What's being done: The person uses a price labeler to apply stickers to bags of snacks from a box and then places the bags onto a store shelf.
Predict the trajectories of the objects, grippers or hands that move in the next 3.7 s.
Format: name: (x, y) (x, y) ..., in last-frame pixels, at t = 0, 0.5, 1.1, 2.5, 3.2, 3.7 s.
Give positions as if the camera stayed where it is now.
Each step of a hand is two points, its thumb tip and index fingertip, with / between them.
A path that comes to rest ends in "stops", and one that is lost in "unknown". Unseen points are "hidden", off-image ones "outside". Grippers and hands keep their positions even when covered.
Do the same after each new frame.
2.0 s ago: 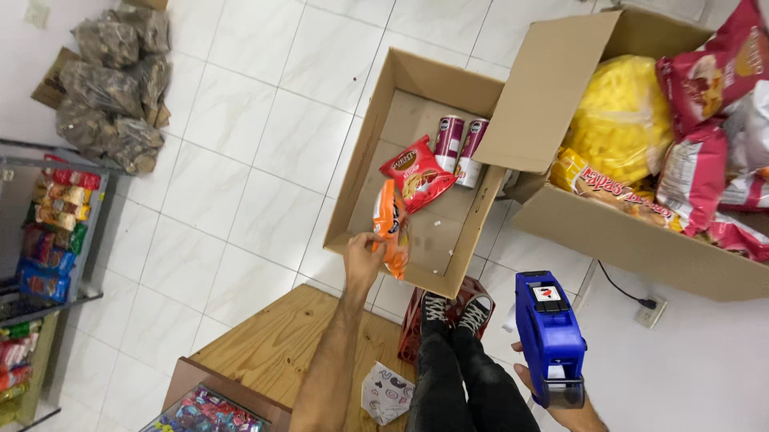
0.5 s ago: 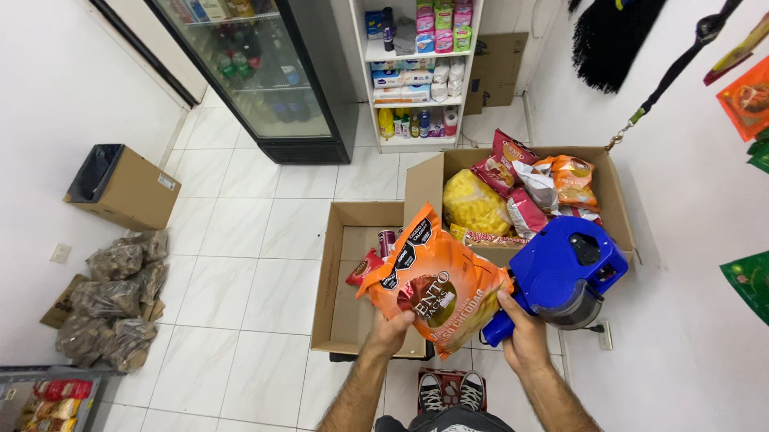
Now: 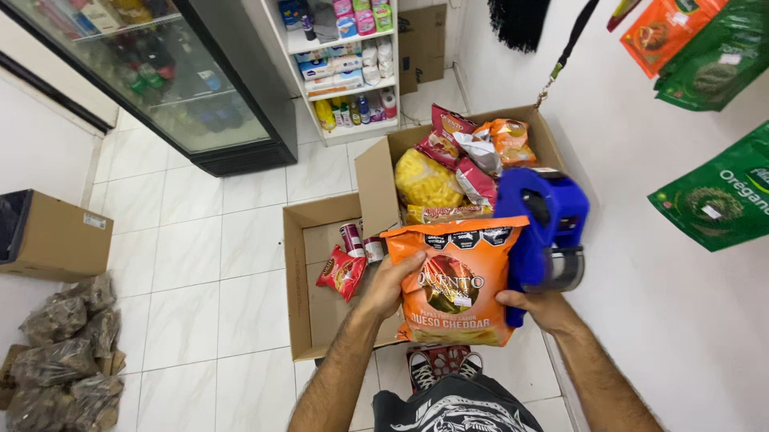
blue price labeler: (543, 228) (566, 242) (568, 245) (557, 248) (522, 222) (571, 213)
orange cheddar chips bag: (454, 282) (483, 281) (491, 277) (483, 293) (457, 279) (425, 258)
left hand: (428, 251)/(431, 250) (463, 244)/(432, 225) (497, 290)/(486, 277) (418, 279)/(419, 273) (360, 274)/(353, 263) (432, 298)/(418, 277)
right hand: (492, 293)/(498, 264) (511, 289)/(512, 271) (517, 294)/(514, 271) (520, 300)/(513, 279) (495, 281)/(487, 258) (525, 269)/(516, 247)

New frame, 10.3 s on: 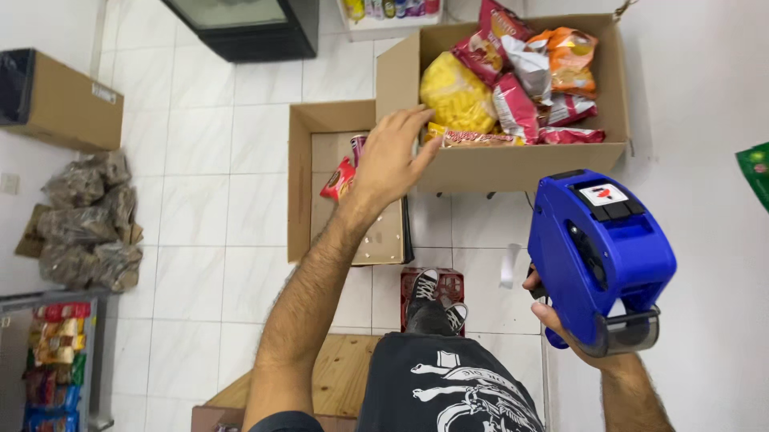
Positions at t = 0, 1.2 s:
blue price labeler: (597, 258) (511, 252)
left hand: (442, 141)/(434, 116) (439, 223)/(435, 218)
right hand: (531, 301)/(528, 278) (482, 279)/(479, 273)

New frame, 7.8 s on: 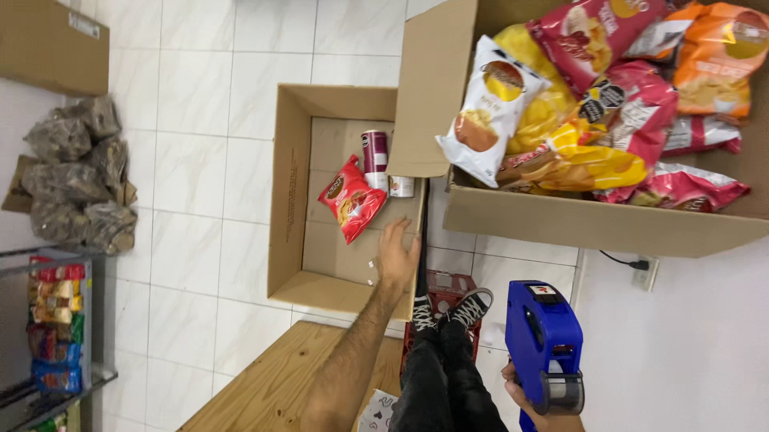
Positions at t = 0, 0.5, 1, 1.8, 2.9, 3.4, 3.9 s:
blue price labeler: hidden (510, 346) (499, 336) (647, 376) outside outside outside
red ketchup chips bag: (352, 199) (352, 199) (341, 226) (467, 384) outside outside hidden
left hand: (417, 234)/(409, 220) (345, 231)/(338, 247) (337, 242)/(335, 242) outside outside outside unknown

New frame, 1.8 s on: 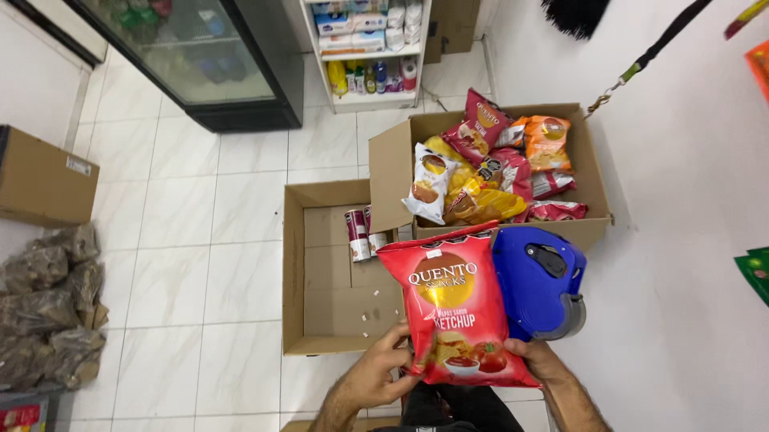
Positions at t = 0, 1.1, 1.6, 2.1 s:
blue price labeler: (538, 282) (720, 394) outside outside
red ketchup chips bag: (454, 306) (606, 373) (674, 331) outside
left hand: (422, 369)/(417, 372) (613, 412)/(595, 346) (648, 347)/(681, 305) outside
right hand: (505, 344)/(487, 311) (619, 424)/(607, 371) unknown

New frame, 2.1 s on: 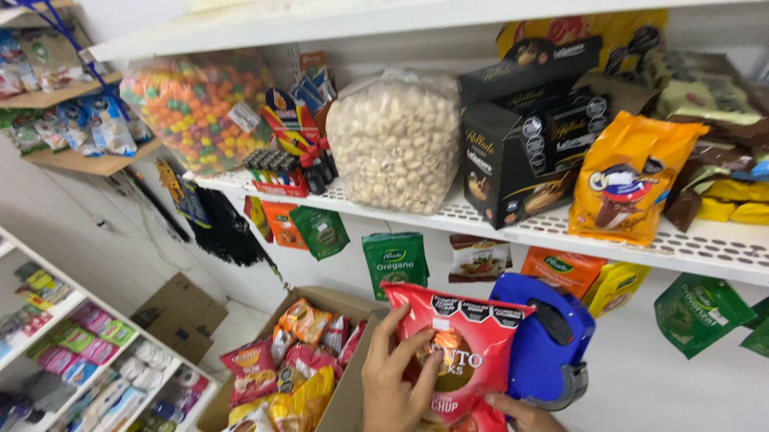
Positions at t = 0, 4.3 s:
red ketchup chips bag: (454, 358) (456, 379)
left hand: (436, 352)/(428, 333) (431, 361)/(418, 345)
right hand: (484, 391)/(466, 373) outside

